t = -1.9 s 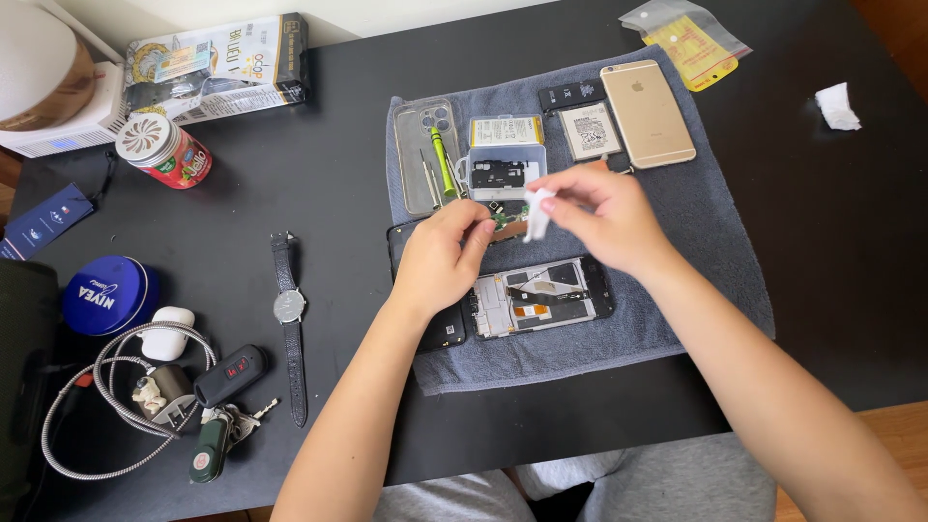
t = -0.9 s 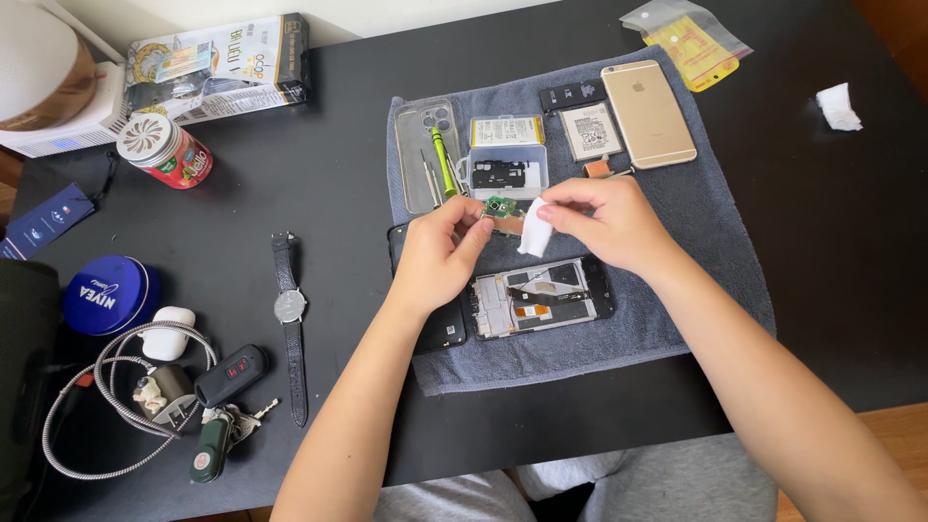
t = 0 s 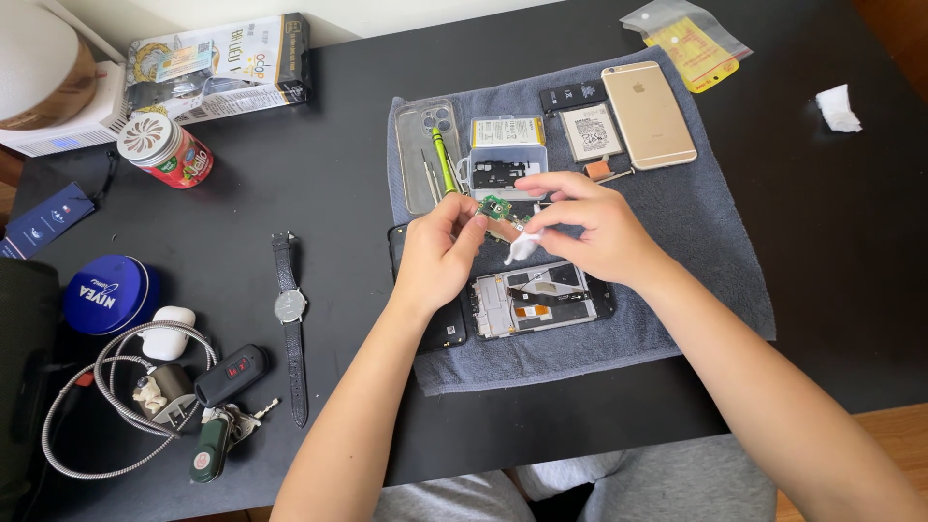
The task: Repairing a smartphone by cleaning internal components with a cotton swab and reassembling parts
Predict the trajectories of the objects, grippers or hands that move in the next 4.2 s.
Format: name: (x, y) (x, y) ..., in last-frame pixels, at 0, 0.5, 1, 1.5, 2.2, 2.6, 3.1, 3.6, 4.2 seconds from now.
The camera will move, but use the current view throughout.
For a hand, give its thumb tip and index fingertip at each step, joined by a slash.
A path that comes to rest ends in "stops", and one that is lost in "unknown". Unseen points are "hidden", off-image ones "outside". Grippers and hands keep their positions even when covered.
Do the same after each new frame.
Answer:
green circuit board with copper strip: (502, 219) (486, 232) (499, 230) (512, 224) (506, 266) (498, 270) (496, 268) (493, 268) (480, 268)
white cotton wipe: (523, 245) (552, 219) (540, 214) stops
left hand: (477, 220)/(481, 228) (459, 217)/(464, 227) (471, 228)/(478, 233) (486, 229)/(491, 239) (505, 248)/(506, 226) (477, 260)/(493, 244) (476, 301)/(493, 235) (485, 303)/(504, 247) (483, 312)/(494, 231)
right hand: (534, 234)/(528, 232) (572, 219)/(551, 201) (514, 260)/(519, 216) (535, 237)/(524, 204) (537, 257)/(515, 244) (536, 253)/(513, 235) (547, 277)/(538, 249) (551, 340)/(521, 270) (572, 321)/(568, 273)

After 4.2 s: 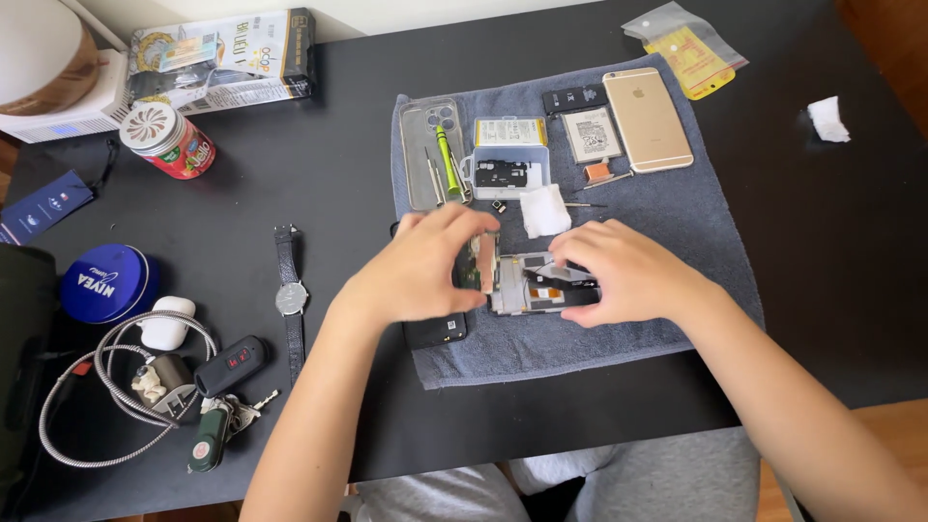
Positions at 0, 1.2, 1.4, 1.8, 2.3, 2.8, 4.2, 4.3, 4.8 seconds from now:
green circuit board with copper strip: (480, 264) (499, 285) (499, 286) (499, 286) (500, 286) (500, 285) (507, 293) stops
left hand: (482, 306)/(494, 228) (504, 318)/(504, 274) (504, 317)/(504, 272) (507, 315)/(507, 274) (507, 299)/(507, 275) (507, 307)/(499, 282) (507, 306)/(500, 284) (507, 305)/(497, 289) (509, 303)/(498, 297)
right hand: (567, 318)/(565, 271) (566, 312)/(551, 265) (566, 313)/(552, 264) (566, 313)/(551, 265) (565, 312)/(550, 265) (560, 314)/(544, 264) (552, 320)/(525, 280) stops

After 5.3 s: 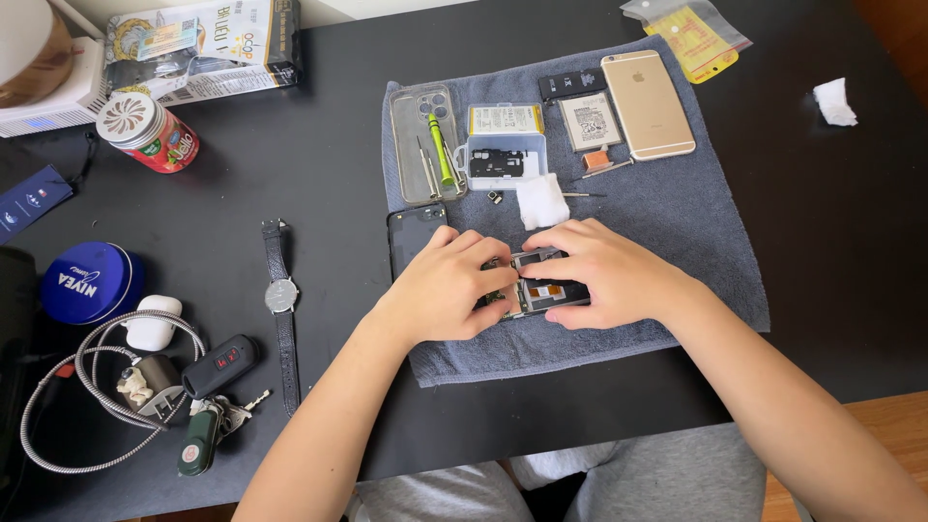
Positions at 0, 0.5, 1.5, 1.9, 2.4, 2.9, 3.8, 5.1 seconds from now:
right hand: (551, 316)/(524, 277) (549, 316)/(523, 275) (549, 315)/(524, 277) (549, 312)/(525, 278) (543, 310)/(519, 277) (542, 317)/(517, 280) (529, 320)/(515, 279) (540, 299)/(528, 308)

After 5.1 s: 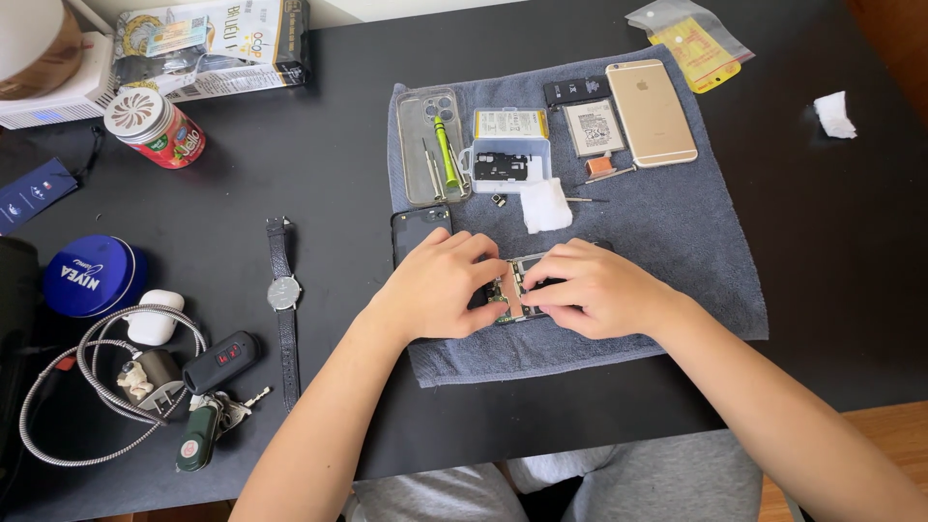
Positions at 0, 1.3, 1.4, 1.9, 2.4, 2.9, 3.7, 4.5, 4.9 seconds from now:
white cotton wipe: (545, 206) (545, 206) (545, 206) (545, 206) (546, 211) (603, 228) (693, 224) stops
left hand: (506, 310)/(502, 280) (502, 299)/(498, 271) (495, 285)/(491, 257) (484, 265)/(491, 249) (524, 218)/(508, 223) (579, 231)/(574, 221) (453, 211)/(460, 206) (475, 241)/(467, 237) (470, 231)/(464, 234)
right hand: (542, 301)/(529, 310) (551, 281)/(534, 297) (571, 243)/(557, 247) (622, 193)/(616, 179) (619, 206)/(612, 196) (591, 240)/(594, 164) (771, 85)/(734, 115) (568, 220)/(595, 231) (561, 222)/(592, 230)

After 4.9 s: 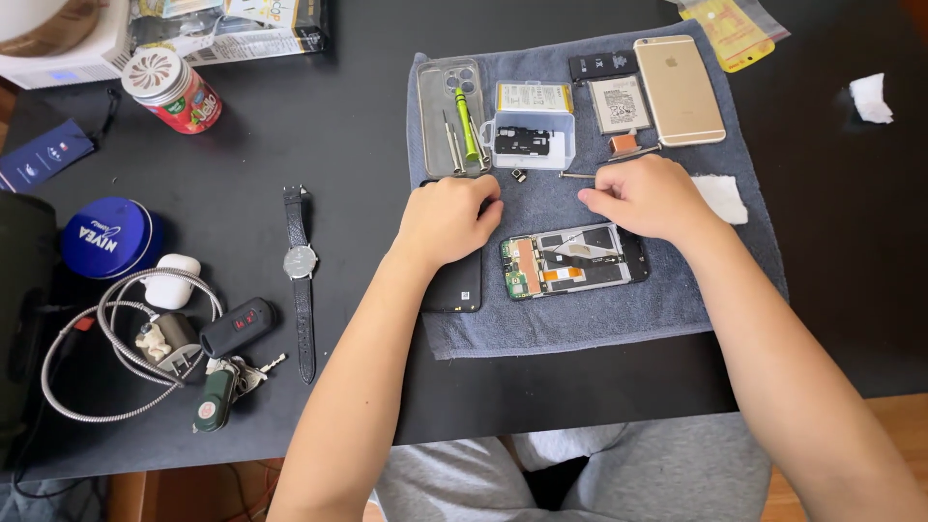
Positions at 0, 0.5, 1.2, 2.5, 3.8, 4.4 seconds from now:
right hand: (584, 198)/(615, 208) (580, 200)/(611, 210) (580, 196)/(612, 211) (580, 198)/(613, 208) (582, 199)/(609, 210) (610, 176)/(604, 172)

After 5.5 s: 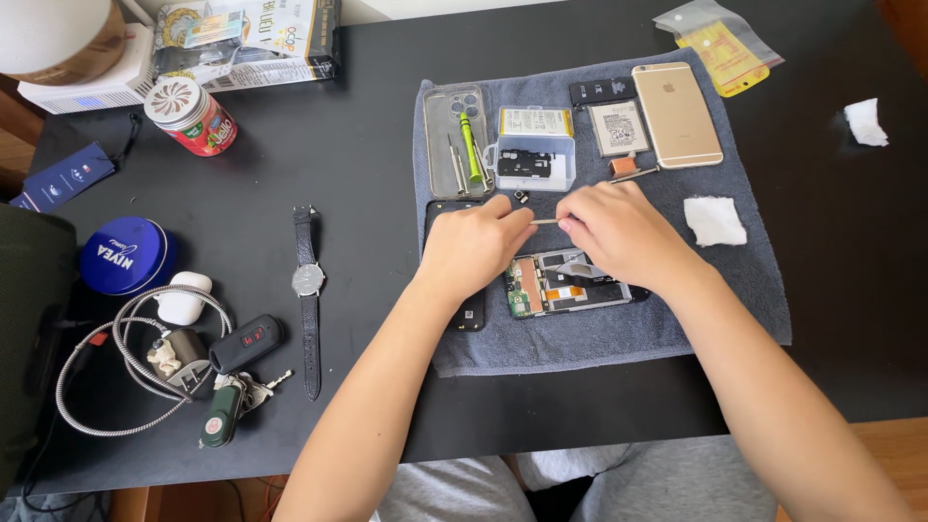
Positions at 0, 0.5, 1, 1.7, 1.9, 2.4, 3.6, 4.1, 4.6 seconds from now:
thin silver screwdriver: (550, 220) (555, 216) (554, 220) (565, 227) (577, 225) (582, 238) (579, 216) (573, 216) (571, 209)
left hand: (525, 225)/(521, 223) (523, 224)/(518, 227) (541, 237)/(545, 228) (538, 233)/(541, 232) (525, 233)/(524, 234) (508, 241)/(503, 245) (515, 223)/(510, 224) (530, 236)/(520, 241) (543, 248)/(525, 251)
right hand: (567, 224)/(564, 221) (572, 215)/(568, 214) (556, 223)/(551, 221) (582, 228)/(570, 230) (597, 231)/(589, 232) (598, 234)/(591, 238) (598, 212)/(590, 219) (579, 219)/(579, 212) (563, 222)/(554, 213)

